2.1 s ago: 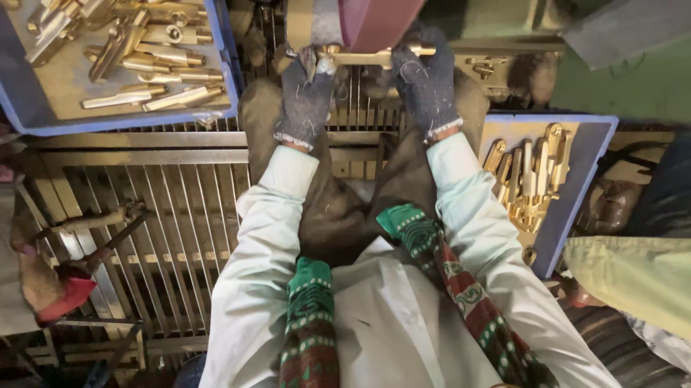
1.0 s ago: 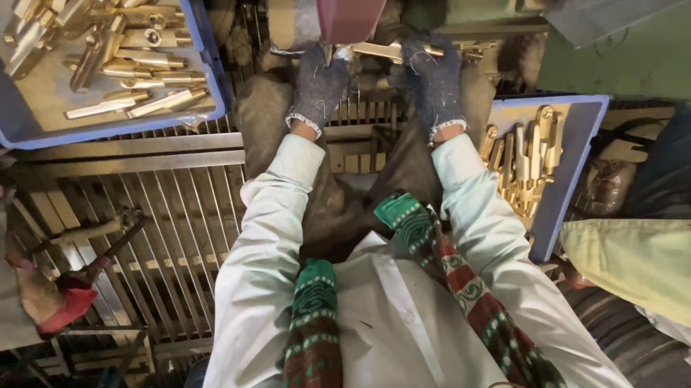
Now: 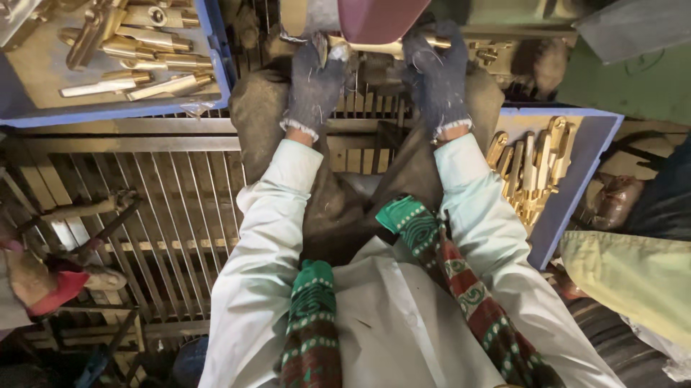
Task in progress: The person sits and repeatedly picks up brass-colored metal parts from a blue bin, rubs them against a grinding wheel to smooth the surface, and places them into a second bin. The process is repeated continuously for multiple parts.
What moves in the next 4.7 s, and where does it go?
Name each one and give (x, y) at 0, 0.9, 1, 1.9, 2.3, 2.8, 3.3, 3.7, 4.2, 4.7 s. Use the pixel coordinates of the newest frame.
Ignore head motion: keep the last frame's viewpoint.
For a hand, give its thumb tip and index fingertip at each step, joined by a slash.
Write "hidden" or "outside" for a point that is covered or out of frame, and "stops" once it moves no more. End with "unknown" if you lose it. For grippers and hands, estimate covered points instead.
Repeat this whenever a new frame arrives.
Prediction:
brass rod with eye end: (387, 46) (393, 84) (394, 125) (365, 98) (364, 76) (385, 168) (371, 94) (368, 89) (384, 112) hidden
small dirty rag: (323, 48) (316, 79) (324, 98) (345, 61) (338, 50) (365, 156) (357, 69) (348, 55) (355, 76) (363, 88)
left hand: (344, 49)/(339, 46) (340, 86)/(338, 62) (348, 127)/(343, 89) (356, 61)/(362, 58) (345, 68)/(345, 52) (389, 191)/(389, 140) (370, 77)/(381, 60) (357, 55)/(370, 51) (365, 87)/(369, 75) (86, 61)/(91, 51)
right hand: (416, 51)/(446, 19) (408, 112)/(444, 66) (401, 159)/(431, 122) (359, 140)/(348, 111) (370, 91)/(355, 90) (368, 206)/(375, 165) (353, 153)/(366, 108) (360, 125)/(355, 107) (365, 158)/(367, 131) (485, 142)/(506, 140)

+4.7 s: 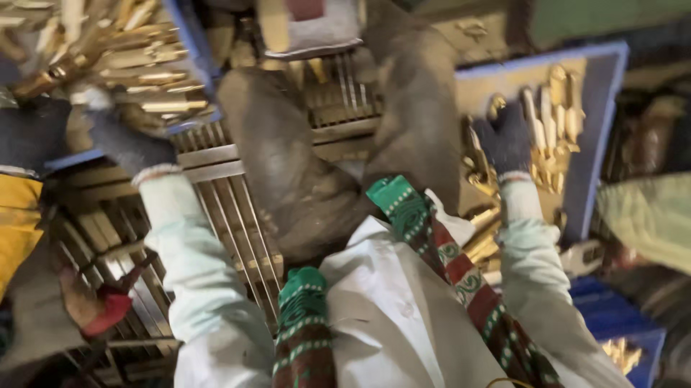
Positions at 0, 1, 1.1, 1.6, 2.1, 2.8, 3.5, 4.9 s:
brass rod with eye end: hidden (436, 96) (389, 102) (331, 24) (360, 31) (318, 42) (316, 30) (342, 32)
small dirty rag: (326, 78) (340, 98) (332, 98) (270, 44) (309, 47) (250, 22) (266, 4) (284, 49)
left hand: (100, 100)/(105, 92) (356, 127)/(339, 78) (360, 129)/(350, 93) (291, 49)/(288, 44) (324, 47)/(313, 37) (284, 30)/(269, 7) (285, 2)/outside (300, 45)/(301, 49)
right hand: (476, 117)/(498, 111) (446, 93)/(474, 67) (431, 83)/(424, 69) (366, 24)/outside (389, 24)/(398, 3) (336, 85)/(340, 63) (326, 61)/(329, 52) (369, 25)/outside

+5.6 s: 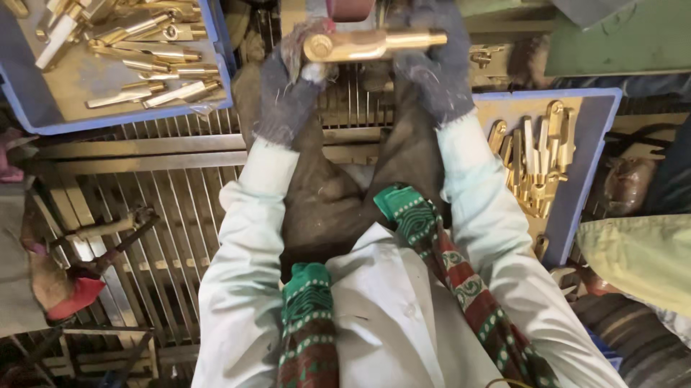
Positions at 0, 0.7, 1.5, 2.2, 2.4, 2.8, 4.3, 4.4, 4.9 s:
brass rod with eye end: (373, 44) (387, 41) (377, 41) (372, 42) (370, 42) (363, 40) (357, 77) (359, 76) (372, 112)
small dirty rag: (302, 45) (331, 43) (325, 48) (318, 48) (312, 51) (308, 52) (337, 48) (339, 51) (345, 90)
left hand: (329, 61)/(322, 32) (346, 45)/(338, 37) (339, 51)/(328, 47) (335, 52)/(333, 50) (331, 58)/(331, 56) (324, 51)/(322, 44) (346, 45)/(355, 47) (344, 52)/(349, 53) (362, 114)/(364, 83)
right hand: (406, 64)/(414, 26) (420, 46)/(436, 22) (410, 47)/(431, 20) (399, 42)/(416, 20) (399, 41)/(417, 17) (388, 29)/(404, 7) (352, 112)/(347, 99) (352, 103)/(345, 96) (363, 166)/(356, 122)

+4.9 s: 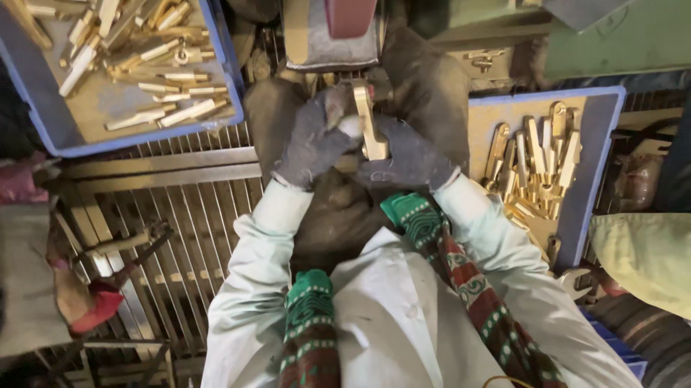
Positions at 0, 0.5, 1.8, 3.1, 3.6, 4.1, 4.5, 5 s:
brass rod with eye end: (368, 121) (368, 121) (217, 99) (111, 77) stops
brass rod with eye end: hidden hidden hidden (382, 125) (382, 98) (356, 38) (367, 41) (334, 66)
small dirty rag: (342, 101) (351, 94) (182, 76) (344, 120) (321, 99) (293, 47) (313, 51) (279, 49)
left hand: (359, 123)/(360, 94) (359, 107)/(369, 85) (177, 85)/(195, 77) (365, 133)/(361, 120) (338, 117)/(335, 81) (317, 51)/(316, 49) (326, 50)/(324, 51) (303, 76)/(292, 42)
right hand: (362, 172)/(354, 131) (359, 156)/(360, 122) (430, 129)/(449, 103) (378, 158)/(389, 110) (410, 106)/(417, 76) (380, 30)/(390, 12) (396, 33)/(406, 11) (349, 109)/(364, 70)

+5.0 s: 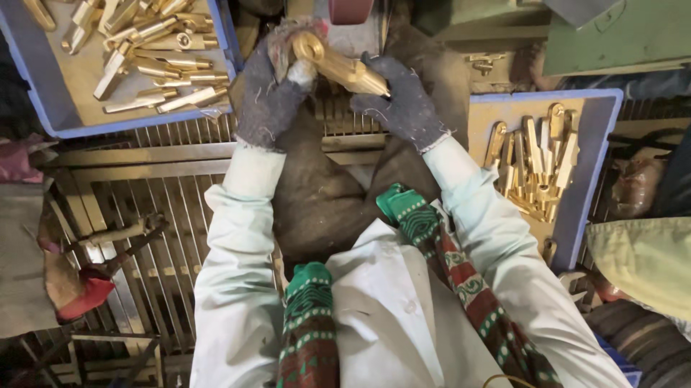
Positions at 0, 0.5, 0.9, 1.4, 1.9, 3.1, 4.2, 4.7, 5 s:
brass rod with eye end: (339, 65) (337, 36) (336, 45) (345, 69) (359, 41) (383, 53) (383, 52) (376, 52) (372, 47)
small dirty rag: (287, 45) (296, 5) (288, 22) (280, 54) (293, 53) (307, 56) (327, 56) (318, 57) (316, 57)
left hand: (310, 73)/(300, 39) (313, 7)/(309, 7) (312, 18)/(292, 7) (301, 60)/(297, 40) (314, 52)/(313, 41) (328, 78)/(329, 45) (342, 59)/(344, 61) (335, 54)/(335, 61) (334, 56)/(332, 55)
right hand: (352, 107)/(368, 69) (344, 70)/(346, 59) (340, 68)/(345, 57) (363, 98)/(378, 59) (383, 50)/(401, 19) (405, 74)/(426, 38) (410, 56)/(434, 31) (401, 50)/(412, 30) (399, 45)/(426, 17)

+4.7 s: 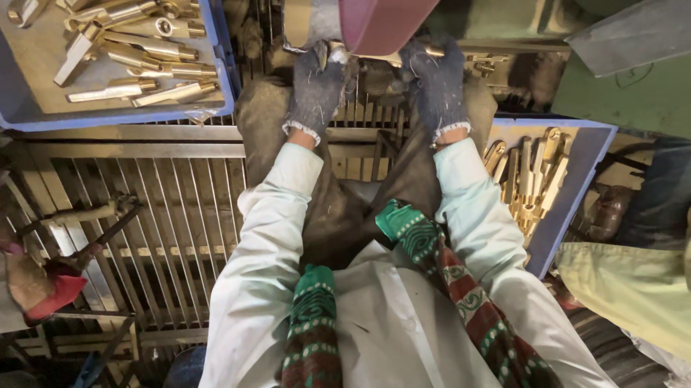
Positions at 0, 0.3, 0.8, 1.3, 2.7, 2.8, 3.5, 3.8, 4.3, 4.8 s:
brass rod with eye end: (387, 55) (384, 50) (387, 55) (396, 153) (383, 127) (389, 155) (372, 99) (370, 101) (369, 100) (100, 75)
small dirty rag: (323, 54) (321, 54) (318, 61) (344, 125) (355, 111) (367, 147) (355, 73) (353, 65) (338, 62) (98, 100)
left hand: (343, 53)/(341, 59) (342, 56)/(339, 54) (336, 69)/(335, 52) (371, 155)/(365, 113) (375, 135)/(375, 104) (397, 176)/(394, 128) (370, 72)/(385, 64) (365, 62)/(380, 61) (330, 69)/(343, 65) (91, 66)/(85, 50)
right hand: (415, 58)/(427, 34) (415, 55)/(445, 21) (421, 73)/(452, 28) (391, 187)/(414, 143) (374, 178)/(382, 129) (377, 184)/(388, 140) (347, 153)/(358, 107) (353, 144)/(356, 118) (358, 160)/(353, 121) (467, 159)/(485, 159)

